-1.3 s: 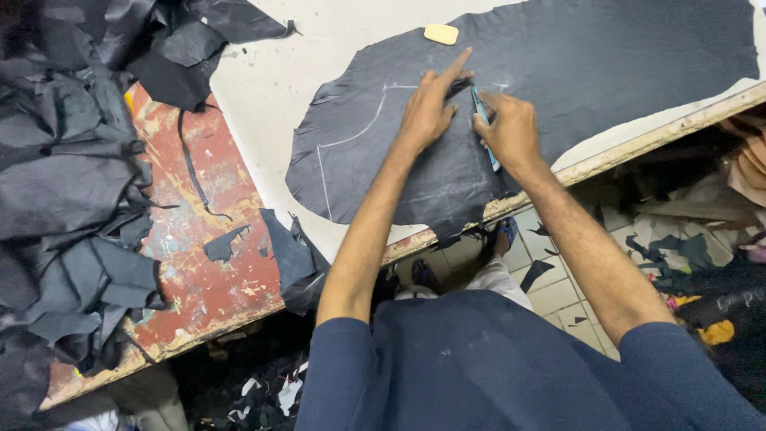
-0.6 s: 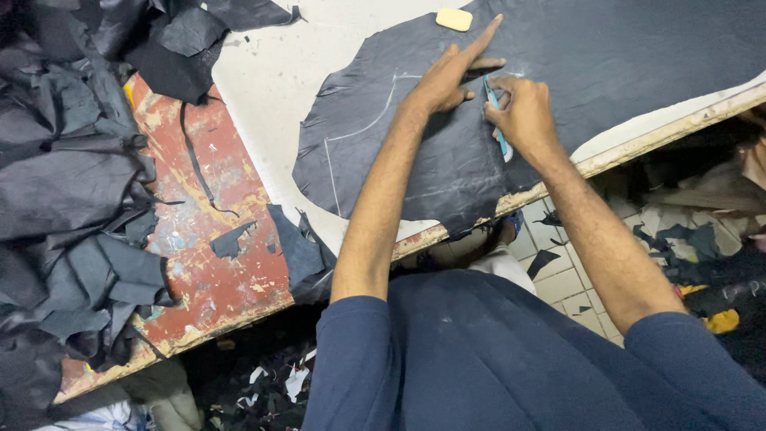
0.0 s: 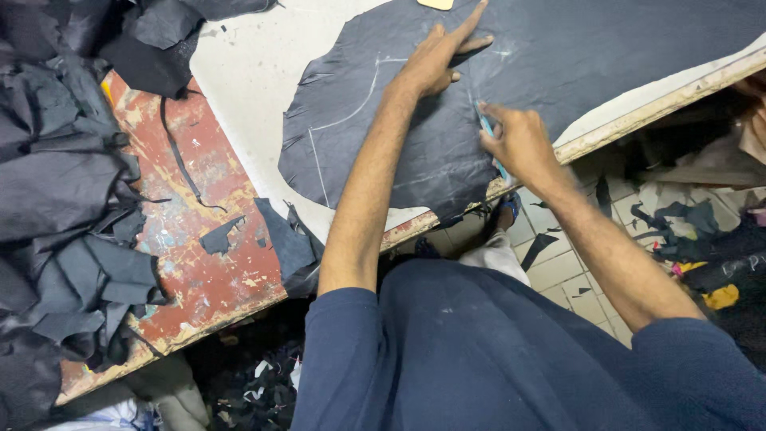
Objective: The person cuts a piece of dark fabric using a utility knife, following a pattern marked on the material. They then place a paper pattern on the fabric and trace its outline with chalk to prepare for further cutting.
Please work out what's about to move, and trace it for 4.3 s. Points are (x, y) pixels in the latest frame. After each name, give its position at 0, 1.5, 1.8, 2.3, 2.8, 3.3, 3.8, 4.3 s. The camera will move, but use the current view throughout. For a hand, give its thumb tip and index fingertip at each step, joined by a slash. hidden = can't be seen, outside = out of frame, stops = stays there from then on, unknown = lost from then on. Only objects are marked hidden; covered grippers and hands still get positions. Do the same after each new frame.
teal utility knife: (493, 144) (408, 182) (397, 176) (351, 152) (353, 174) (375, 245) (368, 112) (360, 116)
large dark leather hide: (557, 60) (557, 60) (557, 60) (510, 70) (502, 72) (507, 69) stops
left hand: (458, 82)/outside (315, 182)/(284, 177) (314, 125)/(283, 120) (320, 100)/(308, 99) (323, 101)/(310, 101) (320, 103)/(308, 102) (312, 105)/(302, 103) (309, 112)/(299, 111)
right hand: (482, 134)/(481, 104) (416, 188)/(408, 174) (392, 179)/(387, 159) (338, 145)/(333, 121) (341, 163)/(336, 140) (361, 241)/(354, 213) (373, 114)/(353, 108) (362, 126)/(333, 121)

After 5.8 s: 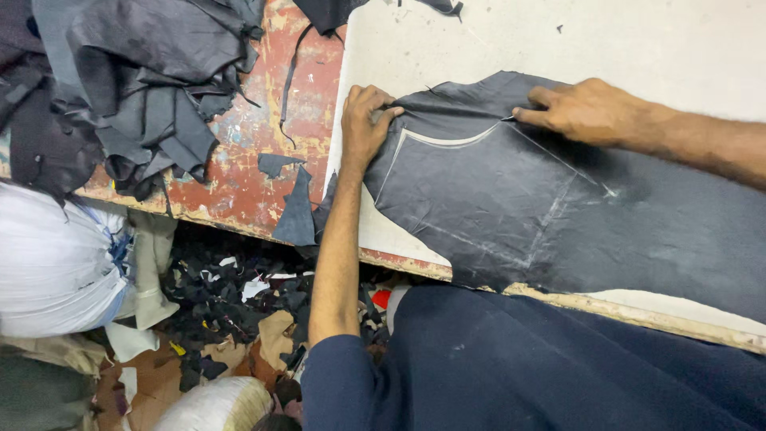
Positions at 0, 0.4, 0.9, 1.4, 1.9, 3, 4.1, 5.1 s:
teal utility knife: (545, 117) (549, 138) (610, 178) (597, 196) (520, 259) (607, 270) outside (537, 269)
long cardboard strip: hidden hidden hidden hidden hidden outside outside (468, 264)
large dark leather hide: (622, 215) (621, 212) (622, 211) (644, 196) stops
left hand: (401, 111)/(391, 104) (396, 105)/(388, 101) (396, 99)/(388, 93) (388, 144)/(369, 113) (379, 147)/(367, 144) (430, 165)/(401, 126) (645, 319)/(646, 279) (405, 214)/(369, 197)
right hand: (555, 118)/(515, 111) (542, 149)/(527, 129) (601, 190)/(584, 166) (598, 215)/(594, 190) (504, 267)/(512, 240) (598, 276)/(601, 266) outside (528, 275)/(519, 250)

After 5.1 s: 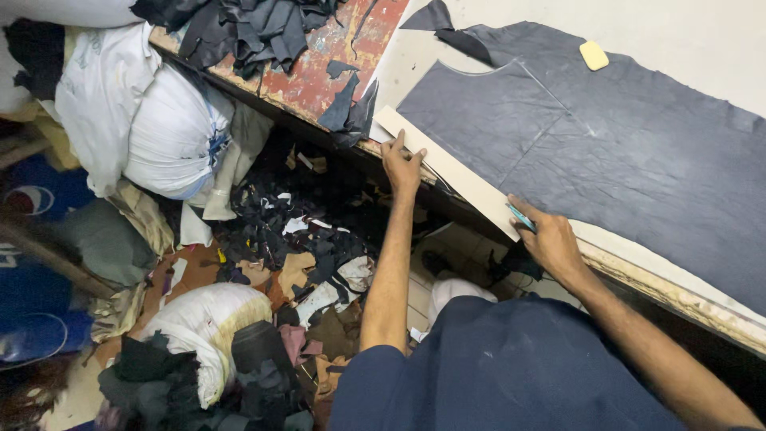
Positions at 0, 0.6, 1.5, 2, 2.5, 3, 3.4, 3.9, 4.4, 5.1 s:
teal utility knife: (522, 218) (524, 218) (536, 216) (424, 123) (420, 122) (464, 154) (542, 204) (499, 218) (700, 106) outside
long cardboard strip: (452, 171) (454, 173) (455, 175) (463, 175) (460, 173) (460, 173) (459, 174) (442, 169) (700, 9) (700, 9)
black leather vest panel: (485, 120) (485, 120) (485, 120) (485, 120) (485, 120) (485, 120) (485, 120) (485, 120) (493, 127) (418, 100)
left hand: (426, 149)/(401, 125) (428, 153)/(406, 127) (452, 167)/(407, 129) (463, 168)/(413, 130) (466, 173)/(417, 132) (466, 173)/(415, 131) (461, 168)/(410, 127) (466, 193)/(440, 178) (436, 112)/(423, 106) (352, 89)/(355, 86)
right hand: (511, 221)/(510, 196) (512, 222)/(511, 198) (539, 223)/(541, 192) (422, 129)/(411, 111) (421, 129)/(414, 117) (463, 161)/(455, 148) (549, 214)/(517, 193) (503, 237)/(507, 192) (685, 119)/(719, 92) (574, 177)/(647, 145)

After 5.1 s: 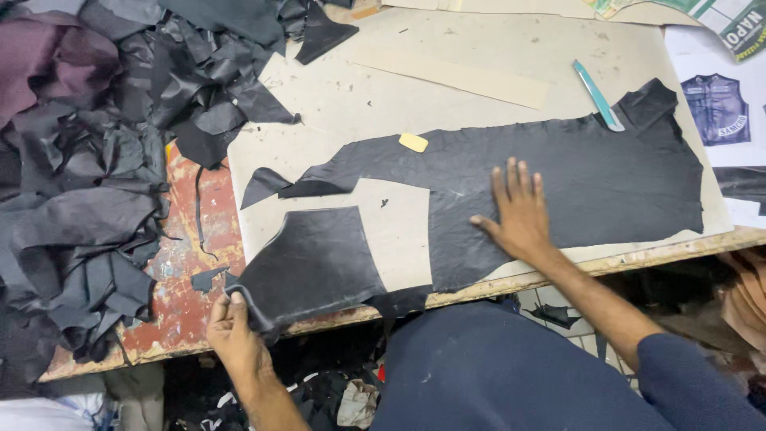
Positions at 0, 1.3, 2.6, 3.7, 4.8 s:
black leather vest panel: (311, 266) (511, 237) (509, 203) stops
left hand: (235, 290)/(236, 284) (470, 257)/(451, 227) (439, 235)/(435, 208) (449, 255)/(446, 228) (525, 228)/(531, 210)
right hand: (468, 220)/(493, 168) (570, 268)/(560, 247) (594, 244)/(590, 223) (611, 258)/(589, 238) (619, 261)/(591, 243)

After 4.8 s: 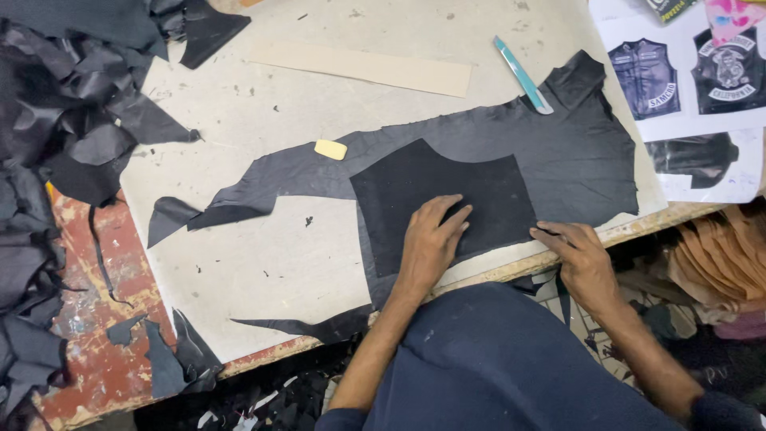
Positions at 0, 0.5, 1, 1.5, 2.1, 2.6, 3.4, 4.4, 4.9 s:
teal utility knife: (523, 75) (523, 75) (515, 59) (558, 82) (524, 168) (556, 267) (420, 261) (548, 216) (571, 218)
black leather vest panel: (440, 210) (432, 208) (422, 199) (422, 199) (426, 199) (432, 201) (446, 194) (441, 196) (434, 194)
left hand: (465, 225)/(469, 206) (517, 223)/(499, 170) (506, 220)/(495, 160) (501, 219)/(492, 154) (513, 220)/(501, 150) (516, 222)/(503, 152) (386, 252)/(406, 215) (372, 263)/(401, 221) (370, 263)/(399, 219)
right hand: (563, 246)/(535, 230) (556, 210)/(541, 199) (507, 52)/(507, 43) (550, 89)/(553, 73) (516, 171)/(513, 150) (545, 268)/(545, 243) (422, 265)/(398, 257) (541, 232)/(509, 219) (574, 227)/(549, 213)

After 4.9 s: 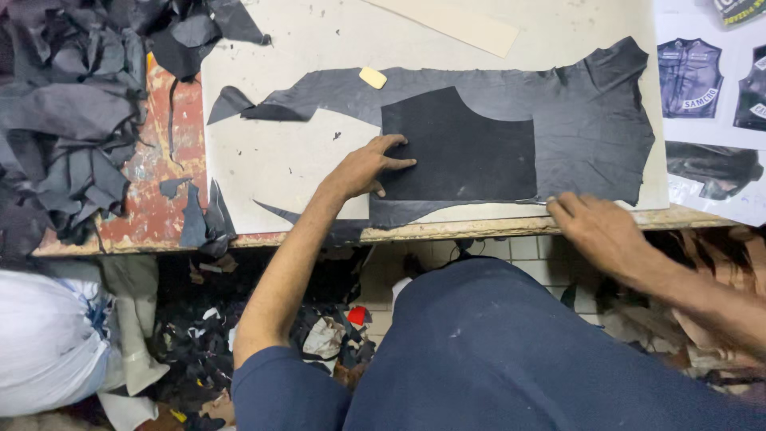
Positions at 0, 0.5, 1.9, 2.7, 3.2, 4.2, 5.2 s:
teal utility knife: (574, 202) (450, 197) (508, 157) (461, 93) (487, 107) (580, 127) (594, 141)
black leather vest panel: (455, 150) (469, 154) (471, 163) (469, 165) (462, 159) (468, 161) (462, 159)
left hand: (380, 196)/(417, 164) (406, 98)/(423, 102) (427, 134)/(436, 115) (446, 186)/(438, 121) (461, 160)/(444, 107) (464, 145)/(459, 90) (434, 117)/(427, 102)
right hand: (578, 217)/(558, 198) (446, 205)/(450, 192) (504, 159)/(507, 141) (445, 111)/(423, 98) (493, 107)/(490, 93) (567, 137)/(540, 121) (559, 137)/(582, 104)

